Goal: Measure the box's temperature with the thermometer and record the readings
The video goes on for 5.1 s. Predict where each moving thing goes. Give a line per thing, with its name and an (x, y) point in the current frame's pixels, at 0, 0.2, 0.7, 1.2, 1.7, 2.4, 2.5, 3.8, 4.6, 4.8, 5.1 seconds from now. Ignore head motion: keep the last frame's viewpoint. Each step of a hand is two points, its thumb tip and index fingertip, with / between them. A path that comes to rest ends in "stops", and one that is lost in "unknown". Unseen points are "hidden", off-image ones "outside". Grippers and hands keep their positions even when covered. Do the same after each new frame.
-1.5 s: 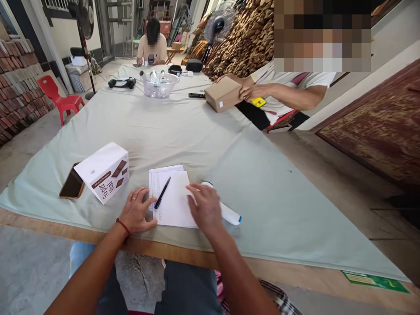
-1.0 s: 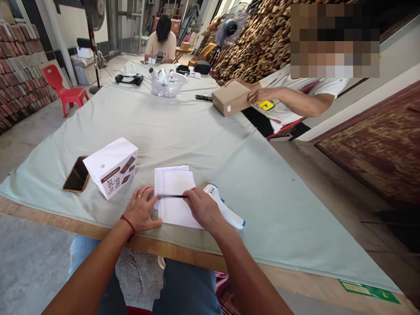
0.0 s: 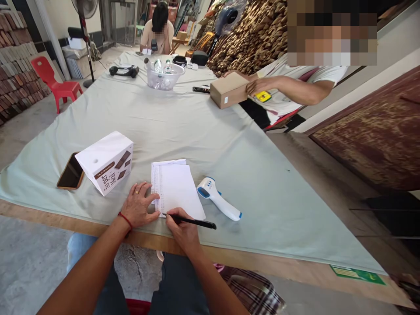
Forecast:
white and blue infrared thermometer: (219, 199) (219, 199) (219, 199) (219, 199) (219, 199) (219, 199) (219, 199) (212, 192) (144, 198) stops
white Super Meal box: (106, 162) (106, 162) (106, 162) (106, 162) (106, 162) (106, 162) (106, 162) (104, 162) (127, 184) stops
black pen: (190, 220) (190, 220) (189, 221) (191, 222) (191, 221) (191, 222) (191, 222) (171, 190) stops
right hand: (168, 216)/(167, 218) (168, 216)/(167, 218) (167, 217)/(167, 220) (169, 216)/(168, 219) (168, 217)/(167, 219) (170, 216)/(169, 219) (170, 217)/(169, 219) (209, 199)/(211, 191) (135, 197)/(138, 207) (134, 197)/(137, 205) (134, 197)/(135, 203)

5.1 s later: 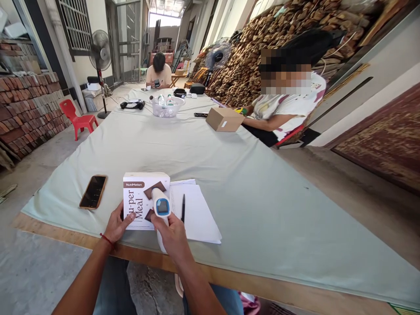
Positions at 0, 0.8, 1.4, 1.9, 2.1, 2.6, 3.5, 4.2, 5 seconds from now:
white and blue infrared thermometer: (161, 213) (163, 216) (179, 222) (225, 214) (229, 214) (244, 222) stops
white Super Meal box: (145, 201) (145, 201) (148, 203) (136, 189) (131, 183) stops
black pen: (183, 209) (183, 209) (183, 209) (183, 209) (183, 209) (183, 209) (213, 244) (208, 245) (206, 244)
right hand: (152, 214)/(153, 220) (153, 217)/(151, 219) (165, 223)/(163, 229) (222, 221)/(223, 210) (231, 221)/(231, 210) (219, 213)/(212, 205) (190, 233)/(187, 230) (186, 237)/(185, 242) (185, 237)/(184, 243)

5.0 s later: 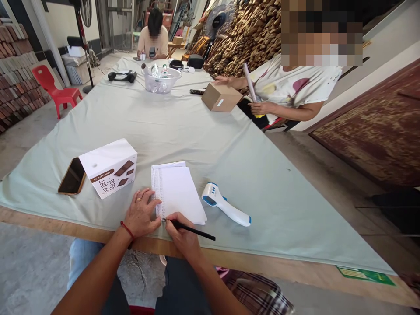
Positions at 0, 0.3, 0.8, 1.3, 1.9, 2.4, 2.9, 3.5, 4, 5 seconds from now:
white and blue infrared thermometer: (225, 206) (225, 206) (225, 206) (225, 206) (225, 206) (225, 206) (225, 206) (225, 206) (225, 206) (211, 197)
black pen: (189, 228) (189, 229) (189, 230) (189, 229) (194, 229) (190, 230) (204, 235) (201, 235) (180, 211) (171, 202)
left hand: (157, 217)/(162, 204) (157, 217)/(161, 204) (157, 217)/(161, 204) (157, 217)/(161, 204) (157, 216)/(161, 204) (157, 217)/(161, 204) (153, 216)/(160, 204) (154, 205)/(156, 200) (155, 214)/(156, 199) (108, 186)/(92, 174)
right hand: (168, 220)/(168, 226) (169, 220)/(168, 225) (169, 221)/(168, 226) (169, 221)/(168, 225) (171, 221)/(170, 224) (170, 221)/(169, 225) (180, 215)/(177, 216) (184, 213)/(184, 205) (180, 200)/(171, 188) (206, 202)/(209, 197)

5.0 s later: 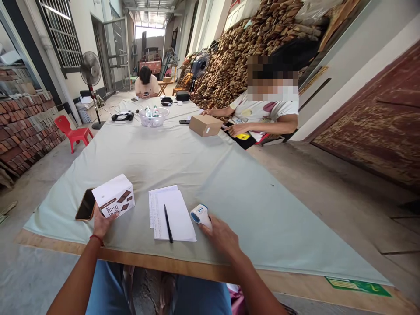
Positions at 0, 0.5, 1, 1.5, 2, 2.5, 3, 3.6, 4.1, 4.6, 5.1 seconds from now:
white and blue infrared thermometer: (203, 218) (147, 238) (141, 231) (140, 231) (142, 232) (182, 242) (212, 224) (226, 232) stops
white Super Meal box: (115, 197) (130, 206) (130, 205) (130, 206) (130, 205) (131, 205) (122, 201) (113, 197) stops
black pen: (168, 223) (168, 223) (168, 223) (168, 223) (168, 223) (168, 223) (168, 223) (174, 224) (240, 275) (209, 244) (187, 222)
stack of white paper sheets: (171, 214) (171, 214) (171, 214) (171, 214) (171, 214) (171, 214) (171, 214) (168, 210) (175, 212) (187, 267) (172, 248)
left hand: (118, 211)/(105, 202) (123, 216)/(125, 211) (124, 219)/(126, 212) (125, 220)/(125, 212) stops
right hand: (202, 223)/(206, 218) (142, 246)/(144, 255) (137, 239)/(140, 246) (138, 238)/(140, 246) (141, 242)/(142, 246) (174, 245)/(173, 255) (213, 232)/(214, 223) (174, 224)/(172, 213) (222, 276)/(222, 264) unknown

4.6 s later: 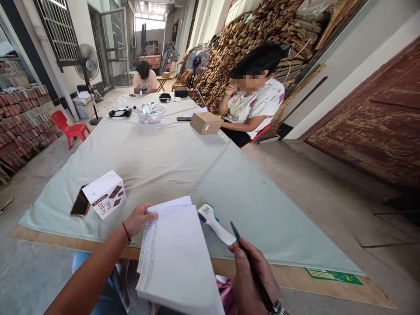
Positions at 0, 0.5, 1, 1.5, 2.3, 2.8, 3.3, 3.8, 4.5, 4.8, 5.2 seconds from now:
black pen: (197, 237) (177, 216) (170, 214) (169, 213) (169, 214) (167, 215) (172, 216) (168, 214) stops
stack of white paper sheets: (176, 258) (163, 241) stops
left hand: (160, 215)/(156, 213) (148, 216)/(142, 209) (148, 223)/(151, 218) stops

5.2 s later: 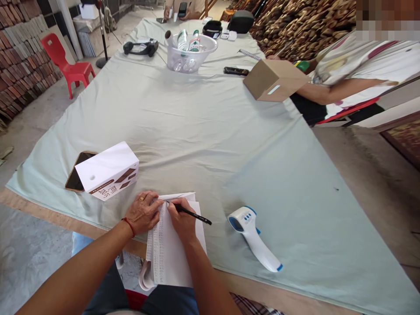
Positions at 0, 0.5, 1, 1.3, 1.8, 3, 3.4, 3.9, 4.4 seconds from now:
left hand: (157, 212)/(163, 203) (157, 212)/(163, 203) (157, 211)/(162, 195) (157, 211)/(162, 192) (158, 211)/(162, 192) (157, 211)/(163, 202) stops

